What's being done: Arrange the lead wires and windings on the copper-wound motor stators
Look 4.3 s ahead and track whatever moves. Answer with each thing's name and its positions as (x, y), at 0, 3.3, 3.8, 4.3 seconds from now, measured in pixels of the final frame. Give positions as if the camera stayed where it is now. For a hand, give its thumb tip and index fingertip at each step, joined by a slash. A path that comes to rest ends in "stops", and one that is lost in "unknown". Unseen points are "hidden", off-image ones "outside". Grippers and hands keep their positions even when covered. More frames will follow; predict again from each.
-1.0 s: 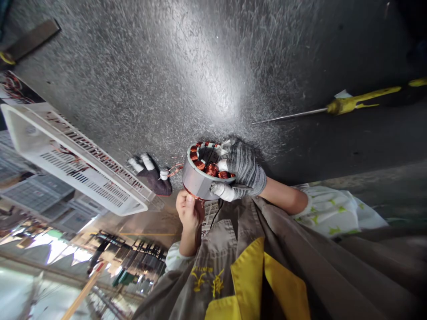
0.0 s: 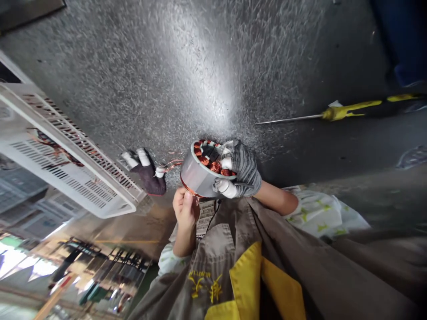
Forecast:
small copper-wound stator: (206, 169) outside outside outside
left hand: (190, 193)/(191, 196) outside outside outside
right hand: (214, 185)/(216, 173) outside unknown

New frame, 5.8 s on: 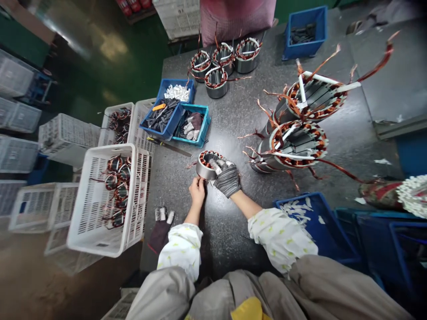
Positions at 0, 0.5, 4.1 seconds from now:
small copper-wound stator: (209, 165) (224, 149) hidden
left hand: (202, 180)/(203, 181) (220, 139)/(218, 147) outside/(197, 318)
right hand: (209, 177)/(211, 163) (220, 168)/(235, 154) (217, 292)/(215, 284)

